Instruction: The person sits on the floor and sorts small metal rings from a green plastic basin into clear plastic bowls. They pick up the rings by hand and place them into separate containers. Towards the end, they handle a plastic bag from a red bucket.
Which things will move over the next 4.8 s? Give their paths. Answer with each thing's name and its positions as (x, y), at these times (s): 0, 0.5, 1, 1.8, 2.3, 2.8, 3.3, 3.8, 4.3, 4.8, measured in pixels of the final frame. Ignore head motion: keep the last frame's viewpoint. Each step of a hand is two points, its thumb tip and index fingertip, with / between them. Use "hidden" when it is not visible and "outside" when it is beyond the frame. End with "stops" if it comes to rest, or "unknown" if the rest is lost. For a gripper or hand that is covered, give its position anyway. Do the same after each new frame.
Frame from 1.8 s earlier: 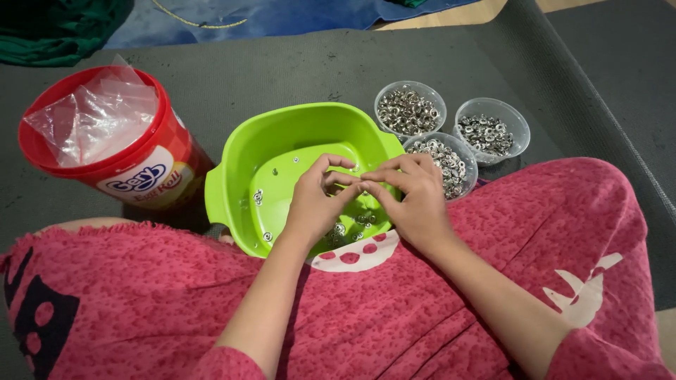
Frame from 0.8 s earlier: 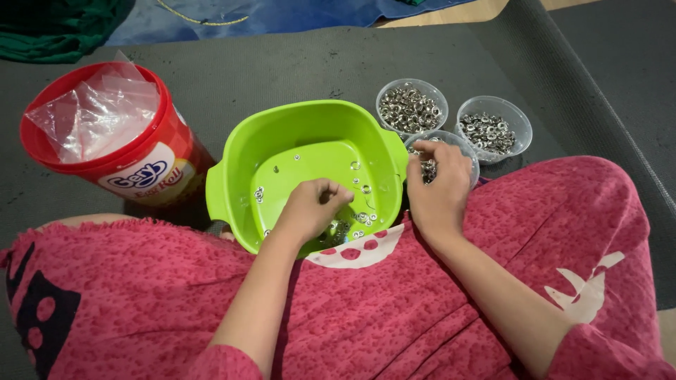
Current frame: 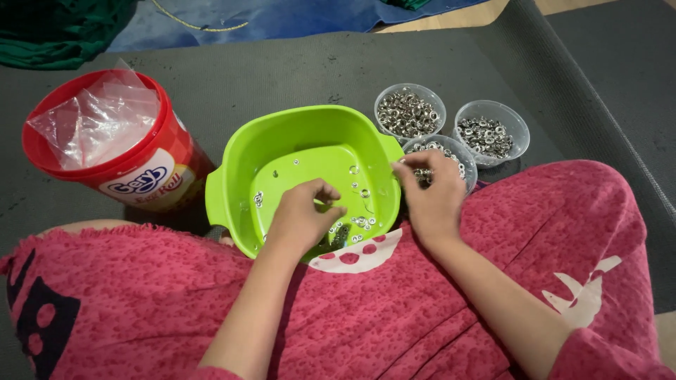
small silver metal ring: hidden hidden hidden (362, 189) (414, 161) hidden hidden hidden hidden hidden
small silver metal ring: hidden hidden hidden hidden hidden hidden hidden (368, 184) (371, 183) (427, 116)
left hand: (343, 211)/(339, 199) (331, 238)/(331, 241) (337, 239)/(339, 237) (367, 201)/(355, 164) (351, 231)/(351, 226) (351, 228)/(354, 228) (353, 212)/(356, 212) (367, 187)/(369, 184) (372, 192)/(371, 186) (365, 235)/(365, 230)
right hand: (392, 164)/(403, 163) (451, 146)/(456, 137) (460, 148)/(458, 124) (370, 195)/(366, 188) (419, 164)/(417, 162) (389, 180)/(380, 172) (386, 182)/(377, 173) (376, 188)/(374, 180) (377, 181)/(378, 178) (421, 125)/(425, 111)

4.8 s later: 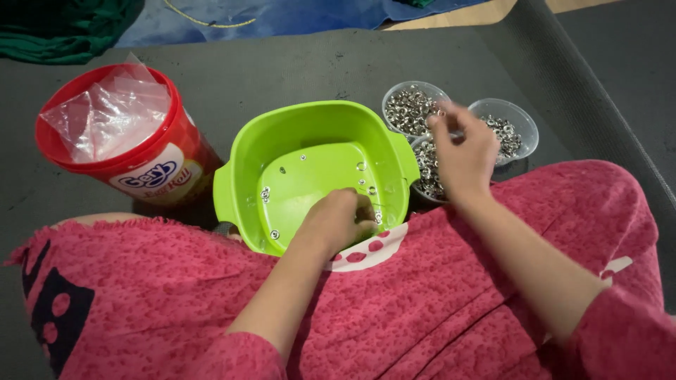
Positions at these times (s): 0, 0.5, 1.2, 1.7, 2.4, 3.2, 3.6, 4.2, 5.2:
small silver metal ring: hidden (372, 181) (511, 100) hidden hidden hidden hidden hidden hidden
small silver metal ring: hidden hidden hidden hidden hidden hidden hidden (385, 179) (413, 152)
left hand: (372, 229)/(371, 225) (375, 184)/(376, 188) (369, 198)/(358, 162) (364, 200)/(365, 199) (372, 194)/(372, 164) (353, 202)/(365, 209) (357, 192)/(360, 166) (377, 174)/(365, 149) (367, 195)/(369, 180)
right hand: (429, 120)/(434, 107) (373, 189)/(373, 175) (506, 127)/(532, 91) (440, 154)/(440, 113) (402, 148)/(404, 146) (413, 170)/(401, 148) (383, 183)/(381, 167) (381, 186)/(386, 188) (414, 153)/(413, 151)

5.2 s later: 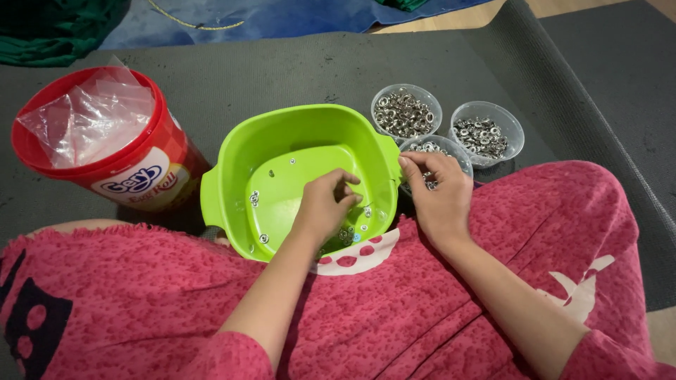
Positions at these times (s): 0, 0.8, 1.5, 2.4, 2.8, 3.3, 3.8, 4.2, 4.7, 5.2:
left hand: (357, 199)/(358, 184) (369, 181)/(357, 159) (360, 181)/(349, 163) (369, 183)/(354, 162) (340, 196)/(336, 176) (339, 240)/(321, 240) (362, 234)/(367, 227) (370, 194)/(369, 176) (371, 192)/(366, 175) (367, 188)/(361, 172)
right hand: (402, 158)/(401, 155) (374, 188)/(371, 175) (436, 148)/(432, 142) (379, 182)/(372, 175) (442, 143)/(437, 147) (470, 144)/(463, 136) (435, 156)/(423, 148) (367, 205)/(368, 182) (380, 188)/(378, 186) (421, 158)/(426, 144)

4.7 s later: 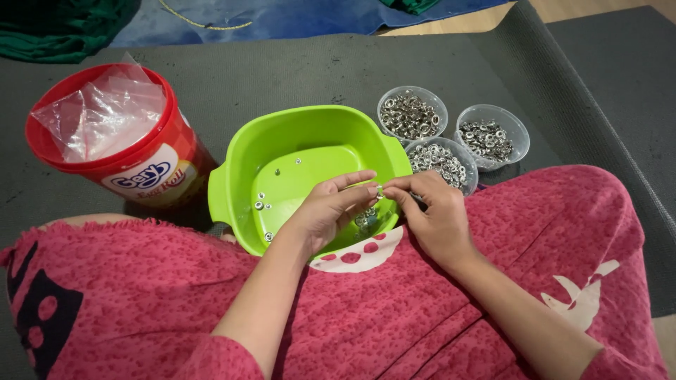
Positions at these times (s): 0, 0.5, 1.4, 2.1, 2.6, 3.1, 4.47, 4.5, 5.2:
small dark metal ring: hidden hidden hidden (366, 173) (369, 170) (372, 174) (377, 180) stops
left hand: (378, 193)/(372, 176) (374, 189)/(368, 173) (373, 192)/(366, 176) (362, 167)/(367, 165) (367, 169)/(380, 177) (371, 170)/(387, 180) (382, 175)/(381, 181) (382, 174)/(382, 180) (378, 179)/(379, 185)
right hand: (387, 189)/(385, 187) (428, 160)/(434, 146) (414, 133)/(415, 131) (362, 179)/(361, 163) (375, 172)/(371, 159) (377, 178)/(373, 167) (381, 181)/(383, 173) (381, 181)/(383, 173) (378, 187)/(382, 178)

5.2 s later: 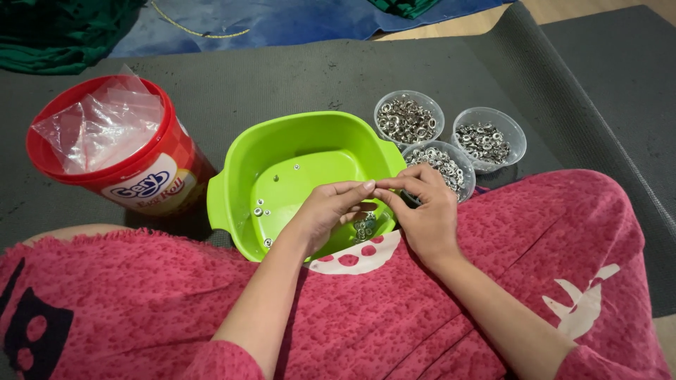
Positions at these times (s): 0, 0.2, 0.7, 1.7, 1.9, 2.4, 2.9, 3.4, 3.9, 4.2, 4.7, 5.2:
small dark metal ring: (374, 188) (374, 188) (373, 188) (369, 191) (368, 190) (369, 192) (370, 191) (383, 176) (381, 178) (385, 178) (339, 145) (301, 198)
left hand: (376, 184)/(378, 189) (375, 184)/(377, 189) (376, 184)/(378, 189) (374, 187)/(371, 199) (373, 187)/(371, 199) (371, 189)/(368, 200) (374, 184)/(376, 199) (377, 187)/(379, 189) (377, 186)/(379, 184) (378, 185)/(381, 187) (341, 167)/(328, 150) (318, 234)/(306, 215)
right hand: (376, 191)/(380, 182) (376, 191)/(379, 184) (375, 191)/(379, 183) (372, 195)/(377, 191) (373, 193)/(377, 191) (372, 195)/(375, 192) (371, 195)/(376, 192) (385, 179)/(388, 173) (382, 180)/(385, 174) (394, 172)/(389, 182) (390, 173)/(384, 181) (383, 180)/(377, 185)

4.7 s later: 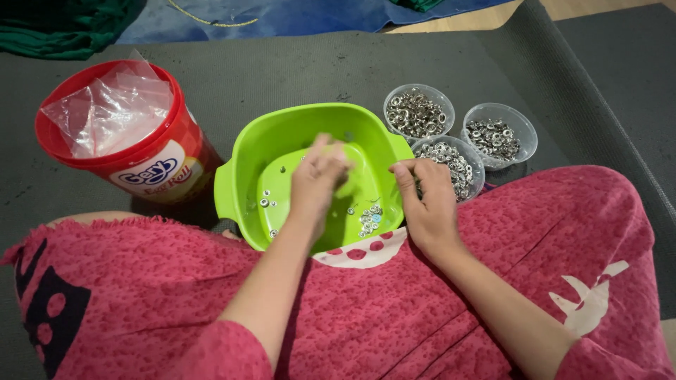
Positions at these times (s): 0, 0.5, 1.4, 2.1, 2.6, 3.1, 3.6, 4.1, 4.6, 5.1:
small dark metal ring: (348, 137) (307, 191) stops
small silver metal ring: hidden hidden (375, 175) (432, 126) hidden hidden hidden hidden hidden hidden
left hand: (349, 159)/(336, 142) (323, 227)/(312, 208) (375, 175)/(372, 176) (372, 174)/(371, 179) (385, 182)/(383, 186) (385, 189)/(384, 192) (312, 236)/(290, 192) (373, 232)/(370, 208) (372, 190)/(367, 185) (381, 185)/(377, 177)
right hand: (399, 167)/(392, 175) (391, 174)/(385, 179) (384, 184)/(383, 173) (428, 131)/(427, 138) (389, 176)/(384, 165) (389, 192)/(383, 180) (450, 163)/(454, 142) (433, 170)/(430, 144) (414, 170)/(410, 151) (385, 190)/(381, 177)

